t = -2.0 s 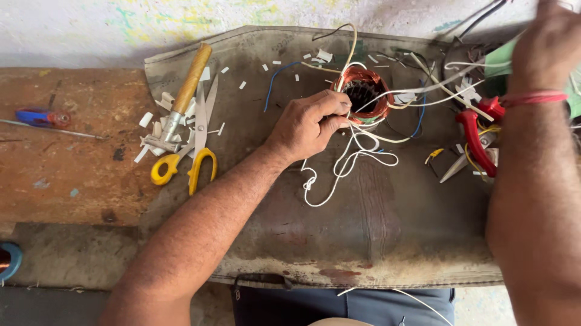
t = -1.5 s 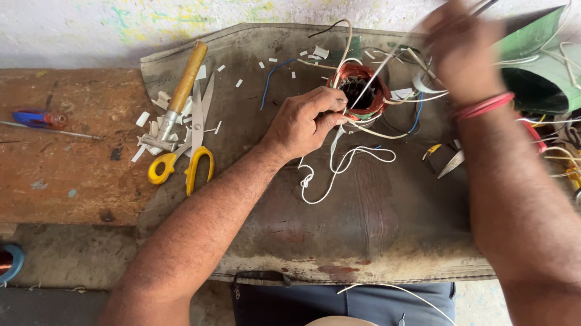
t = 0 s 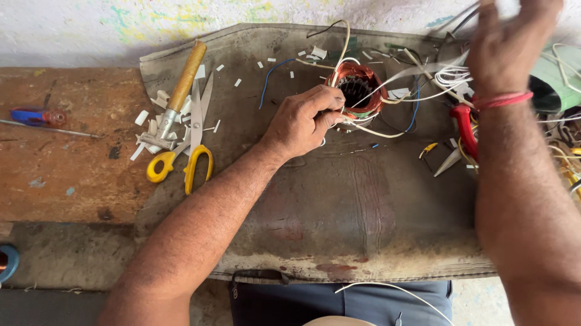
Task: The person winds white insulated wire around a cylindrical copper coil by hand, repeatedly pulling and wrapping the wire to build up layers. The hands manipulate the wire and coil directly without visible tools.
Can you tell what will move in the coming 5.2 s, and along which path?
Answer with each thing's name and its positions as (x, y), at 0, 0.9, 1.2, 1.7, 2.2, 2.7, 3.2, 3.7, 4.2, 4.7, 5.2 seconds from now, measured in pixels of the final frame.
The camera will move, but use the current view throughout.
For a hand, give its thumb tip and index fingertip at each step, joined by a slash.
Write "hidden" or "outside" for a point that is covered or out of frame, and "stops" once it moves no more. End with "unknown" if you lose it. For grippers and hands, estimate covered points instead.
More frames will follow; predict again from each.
white binding wire: (399, 74) (428, 79) (400, 65) (388, 89) (390, 88) (444, 76) (441, 78) (445, 77) (447, 76) (448, 78) (451, 75)
left hand: (344, 115)/(337, 105) (345, 116)/(337, 105) (344, 115)/(337, 104) (342, 118)/(337, 104) (341, 117)/(337, 103) (340, 119)/(339, 105) (339, 122)/(340, 104) (339, 115)/(338, 104) (340, 117)/(338, 103) (342, 135)/(337, 107) (343, 130)/(342, 113)

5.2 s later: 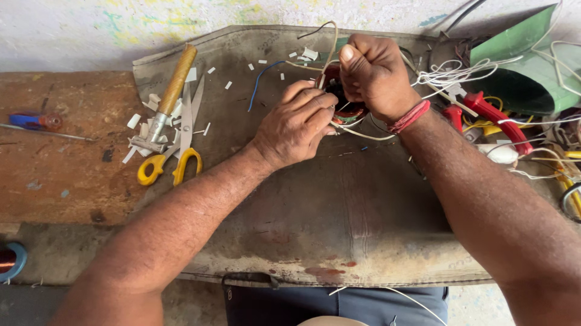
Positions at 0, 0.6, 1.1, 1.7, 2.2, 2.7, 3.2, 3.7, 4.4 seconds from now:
white binding wire: (440, 77) (442, 79) (433, 74) (438, 78) (439, 76) (412, 94) stops
cylindrical copper coil: (340, 96) (338, 96) (335, 91) (340, 92) (344, 91) (352, 90) stops
left hand: (333, 132)/(331, 115) (337, 138)/(316, 77) (339, 131)/(324, 43) (327, 125)/(328, 101) (333, 114)/(334, 99) (333, 115)/(329, 103) (334, 119)/(342, 101) (332, 116)/(339, 102) (326, 124)/(341, 99)
right hand: (345, 49)/(359, 74) (347, 50)/(357, 74) (357, 40)/(362, 68) (362, 39)/(366, 68) (325, 87)/(334, 100) (301, 175)/(319, 170) (304, 184)/(323, 175) stops

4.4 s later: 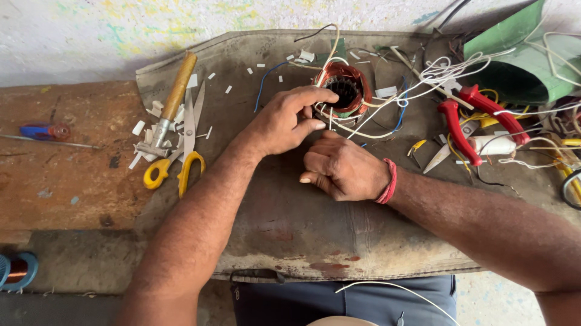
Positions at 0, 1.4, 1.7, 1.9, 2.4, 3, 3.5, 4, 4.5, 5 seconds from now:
white binding wire: (404, 93) (400, 103) (382, 107) (402, 108) (320, 157) (317, 157) (340, 132) (331, 157) (321, 171) (336, 163)
left hand: (321, 128)/(333, 102) (314, 145)/(323, 134) (316, 148)/(319, 149) (307, 139)/(309, 140) (317, 163)/(314, 154) (319, 180)/(318, 149) (314, 150)/(309, 160) (302, 161)/(312, 154) (300, 159)/(310, 142) (311, 156)/(301, 164)
right hand: (302, 185)/(320, 174) (300, 183)/(312, 173) (421, 57)/(439, 72) (551, 2)/(542, 16) (316, 136)/(310, 125) (319, 145)/(318, 142) unknown

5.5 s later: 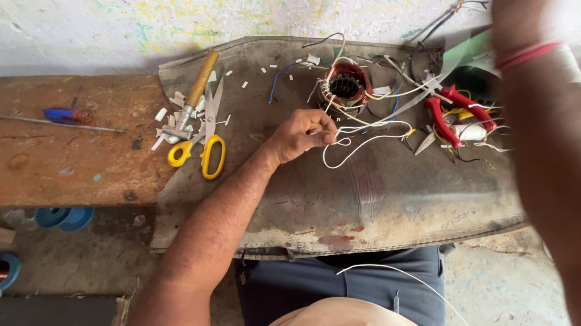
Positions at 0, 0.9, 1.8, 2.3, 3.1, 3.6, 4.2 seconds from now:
white binding wire: (352, 139) (339, 140) (352, 140) (345, 147) stops
left hand: (331, 141)/(328, 137) (315, 103)/(330, 125) (327, 119)/(323, 134) (322, 115)/(327, 118) (325, 117)/(326, 122) (325, 117)/(325, 120) (329, 125)/(334, 118)

